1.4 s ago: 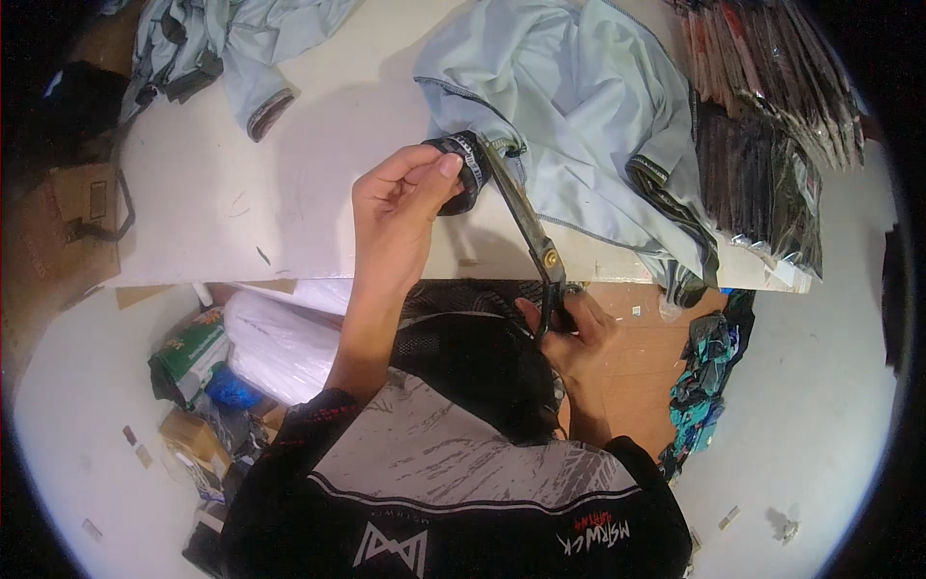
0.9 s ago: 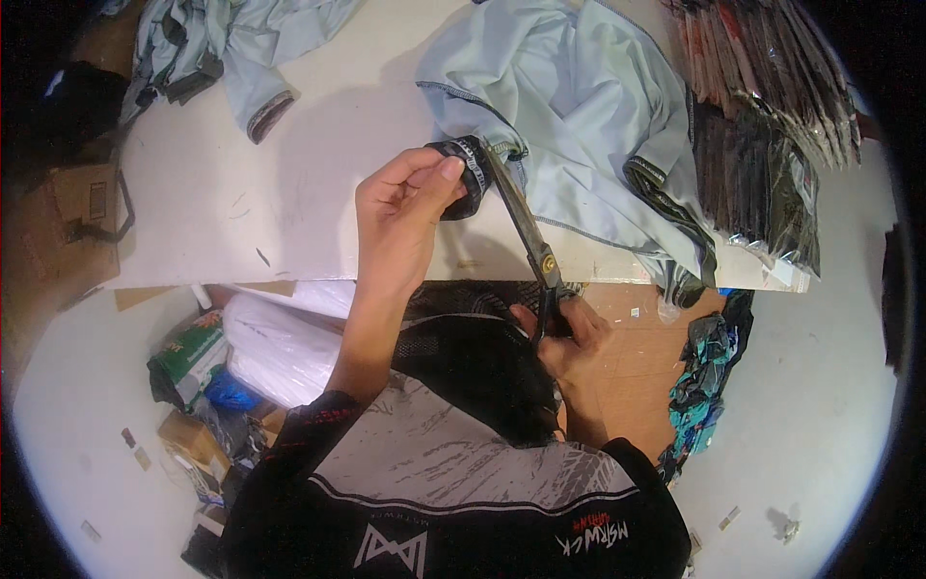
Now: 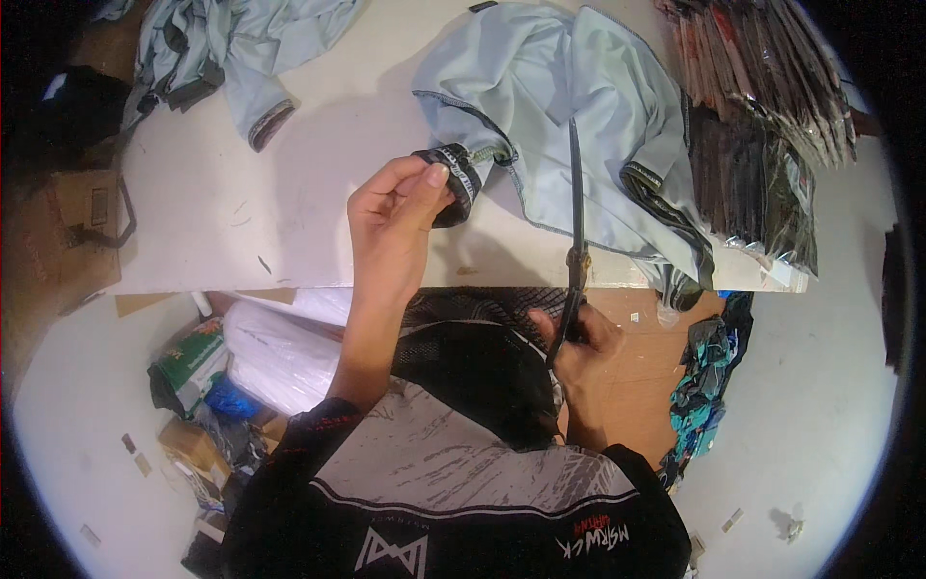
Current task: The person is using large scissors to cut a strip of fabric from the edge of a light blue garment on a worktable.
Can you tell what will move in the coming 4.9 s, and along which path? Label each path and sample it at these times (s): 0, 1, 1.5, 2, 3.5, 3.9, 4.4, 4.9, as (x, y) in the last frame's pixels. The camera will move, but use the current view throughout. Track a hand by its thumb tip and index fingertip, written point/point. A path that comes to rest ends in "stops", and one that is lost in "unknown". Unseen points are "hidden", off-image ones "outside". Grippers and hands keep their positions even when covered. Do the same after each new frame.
large tailor scissors: (577, 252) (533, 262) (565, 255) (540, 255) (624, 161) (640, 139) (558, 256) (545, 258)
left hand: (430, 174)/(433, 162) (445, 178)/(447, 166) (430, 178)/(437, 168) (420, 167)/(420, 156) (459, 186)/(445, 157) (465, 197)/(453, 171) (431, 184)/(423, 160) (442, 183)/(434, 156)
right hand: (528, 316)/(564, 331) (506, 327)/(546, 336) (517, 326)/(551, 339) (506, 333)/(541, 334) (513, 238)/(552, 246) (504, 203)/(545, 215) (508, 340)/(545, 329) (512, 327)/(551, 321)

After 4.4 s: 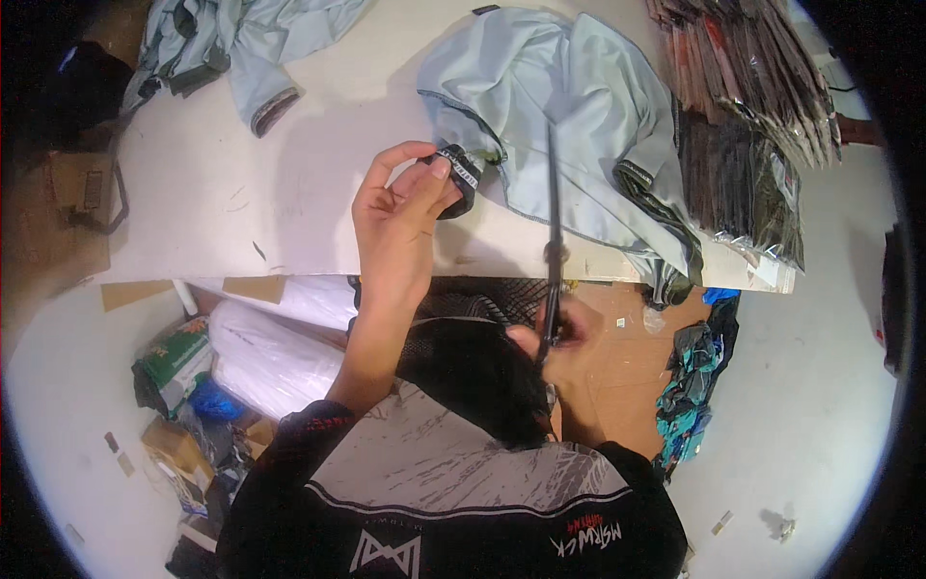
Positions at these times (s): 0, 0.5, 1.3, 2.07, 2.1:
right hand: (505, 328)/(541, 318) (507, 317)/(546, 311) (533, 307)/(563, 316) (525, 306)/(555, 312) (525, 307)/(554, 316)

